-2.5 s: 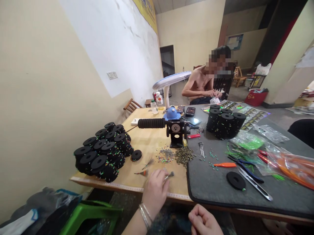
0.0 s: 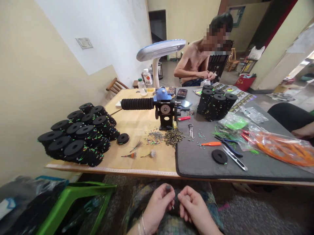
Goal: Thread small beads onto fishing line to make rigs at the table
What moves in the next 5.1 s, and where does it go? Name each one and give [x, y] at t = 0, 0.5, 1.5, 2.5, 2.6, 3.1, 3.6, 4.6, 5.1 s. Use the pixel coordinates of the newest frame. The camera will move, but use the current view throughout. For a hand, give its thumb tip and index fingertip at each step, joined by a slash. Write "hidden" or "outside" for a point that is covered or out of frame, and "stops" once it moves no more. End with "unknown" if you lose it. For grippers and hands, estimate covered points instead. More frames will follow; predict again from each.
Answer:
left hand: [177, 191]/[174, 194] [177, 190]/[173, 193] [174, 191]/[172, 193] [177, 194]/[175, 198] [177, 195]/[175, 199] [179, 200]/[176, 200] [178, 202]/[178, 202] [178, 198]/[177, 198] [178, 196]/[178, 199]
right hand: [177, 191]/[180, 199] [174, 194]/[177, 202] [175, 193]/[179, 202] [177, 189]/[179, 194] [179, 187]/[181, 193] [181, 186]/[182, 192] [181, 186]/[182, 192] [183, 186]/[183, 193] [180, 188]/[180, 195]

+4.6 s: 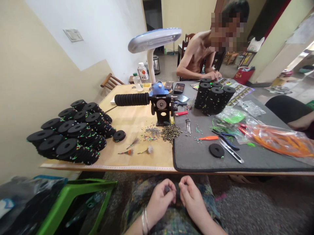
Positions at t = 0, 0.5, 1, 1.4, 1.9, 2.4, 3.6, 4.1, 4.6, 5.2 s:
bunch of grey stopper beads on wire loops: [168, 190] [165, 189] [164, 187] [158, 183] [161, 185] [164, 185] [162, 152] stops
left hand: [175, 192]/[174, 192] [176, 190]/[176, 193] [171, 182]/[172, 184] [164, 181]/[166, 181] [175, 183]/[173, 189] [174, 182]/[174, 189] [150, 135]/[151, 137] unknown
right hand: [180, 181]/[180, 187] [178, 183]/[178, 189] [177, 196]/[179, 200] [180, 187]/[183, 194] [178, 189]/[179, 194] [172, 185]/[170, 183] unknown

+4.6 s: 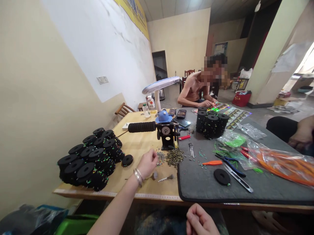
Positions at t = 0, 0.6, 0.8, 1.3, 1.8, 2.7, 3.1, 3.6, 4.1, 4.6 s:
tiny bead: hidden [181, 226] [180, 223] [180, 222] [180, 220] [179, 217] [179, 218] hidden hidden hidden
left hand: [157, 157]/[158, 158] [181, 221]/[176, 221] [181, 220]/[175, 220] [180, 220]/[176, 219] [180, 218]/[175, 218] [180, 216]/[176, 216] [180, 216]/[176, 217] [179, 220]/[179, 220] [179, 226]/[183, 218] [179, 214]/[179, 222]
right hand: [188, 209]/[189, 220] [180, 226]/outside [180, 226]/outside [179, 223]/outside [180, 221]/[183, 234] [179, 218]/[184, 232] [179, 218]/[184, 232] [180, 217]/[183, 230] [181, 220]/[184, 230] [184, 227]/outside

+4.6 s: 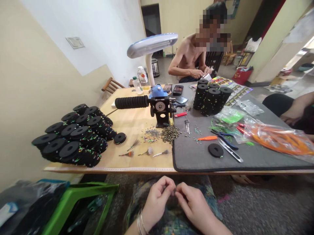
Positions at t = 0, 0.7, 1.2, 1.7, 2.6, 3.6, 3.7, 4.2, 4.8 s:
bunch of grey stopper beads on wire loops: [162, 153] [162, 153] [162, 153] [162, 153] [168, 154] [174, 189] [173, 188] [169, 191] [167, 189]
left hand: [174, 183]/[174, 189] [154, 173]/[149, 180] [146, 170]/[146, 177] [166, 194]/[169, 199] [167, 157]/[171, 152] [179, 190]/[172, 192] [179, 189]/[172, 190] [175, 185]/[173, 187] [173, 185]/[172, 186]
right hand: [178, 193]/[178, 199] [200, 168]/[197, 169] [204, 158]/[199, 154] [170, 204]/[163, 185] [190, 176]/[190, 183] [174, 186]/[178, 193] [175, 185]/[178, 191] [175, 185]/[179, 194] [173, 186]/[178, 194]

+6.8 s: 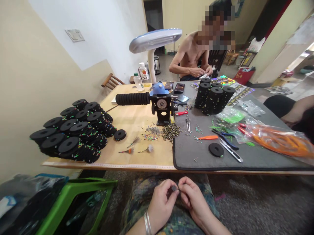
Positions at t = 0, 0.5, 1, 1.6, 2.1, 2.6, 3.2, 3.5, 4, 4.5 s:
left hand: [177, 189]/[179, 194] [177, 190]/[180, 193] [176, 190]/[178, 196] [175, 188]/[177, 192] [175, 184]/[175, 188] [176, 185]/[176, 188] [175, 184]/[175, 187] [176, 185]/[175, 188] [175, 186]/[177, 189] [175, 187]/[176, 193]

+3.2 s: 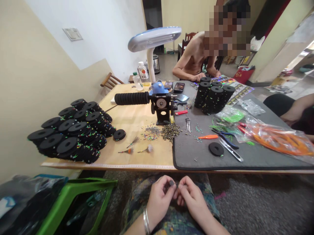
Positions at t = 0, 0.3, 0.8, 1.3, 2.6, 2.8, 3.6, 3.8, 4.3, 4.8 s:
bunch of grey stopper beads on wire loops: [172, 183] [172, 184] [173, 185] [174, 187] [169, 188] [169, 190] [170, 189] [168, 189] [165, 184] [160, 181]
left hand: [176, 184]/[175, 187] [176, 184]/[175, 188] [175, 186]/[177, 189] [175, 187]/[176, 193] [178, 193]/[176, 189] [177, 192]/[177, 193] [176, 191]/[178, 194] [177, 188]/[179, 192] [174, 181]/[175, 182] [164, 174]/[166, 175]
right hand: [178, 182]/[180, 190] [178, 183]/[179, 191] [177, 182]/[179, 189] [175, 183]/[178, 187] [181, 180]/[181, 186] [181, 179]/[182, 185] [182, 179]/[182, 185] [180, 181]/[180, 188] [179, 192]/[179, 197] [185, 180]/[188, 188]

